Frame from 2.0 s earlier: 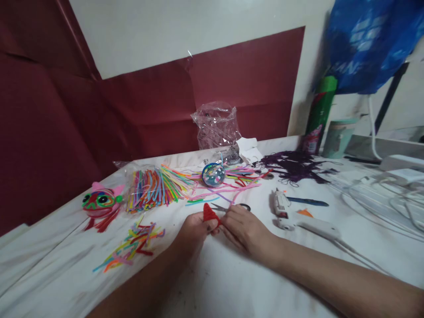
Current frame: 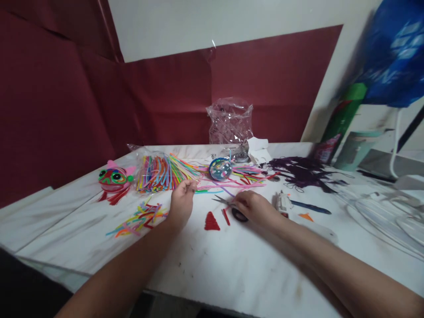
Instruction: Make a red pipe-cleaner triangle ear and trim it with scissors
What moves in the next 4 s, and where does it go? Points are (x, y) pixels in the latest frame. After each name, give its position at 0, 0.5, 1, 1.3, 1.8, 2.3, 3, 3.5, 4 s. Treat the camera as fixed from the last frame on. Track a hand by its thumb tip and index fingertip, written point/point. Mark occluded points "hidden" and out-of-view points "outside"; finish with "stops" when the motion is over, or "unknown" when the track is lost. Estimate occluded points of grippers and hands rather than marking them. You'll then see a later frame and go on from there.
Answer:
red pipe-cleaner triangle: (211, 223) (214, 222) (212, 218) (212, 218) (212, 218) (212, 218) (212, 218) (212, 214) (205, 199)
short red pipe-cleaner piece: (226, 216) (226, 216) (232, 222) (202, 219) (162, 216) hidden hidden hidden hidden
black-handled scissors: (232, 208) (241, 200) (241, 206) (241, 206) (241, 206) (241, 206) (246, 199) (257, 179) (302, 183)
left hand: (195, 183)/(197, 186) (215, 222)/(207, 222) (213, 207)/(213, 208) (220, 240)/(221, 245) (168, 218)/(170, 222) unknown
right hand: (237, 203)/(235, 206) (247, 204)/(246, 205) (235, 213)/(235, 218) (223, 233)/(224, 239) (223, 231)/(222, 236) (247, 192)/(245, 196) (252, 207)/(246, 202) (263, 189)/(257, 184) (309, 193)/(306, 191)

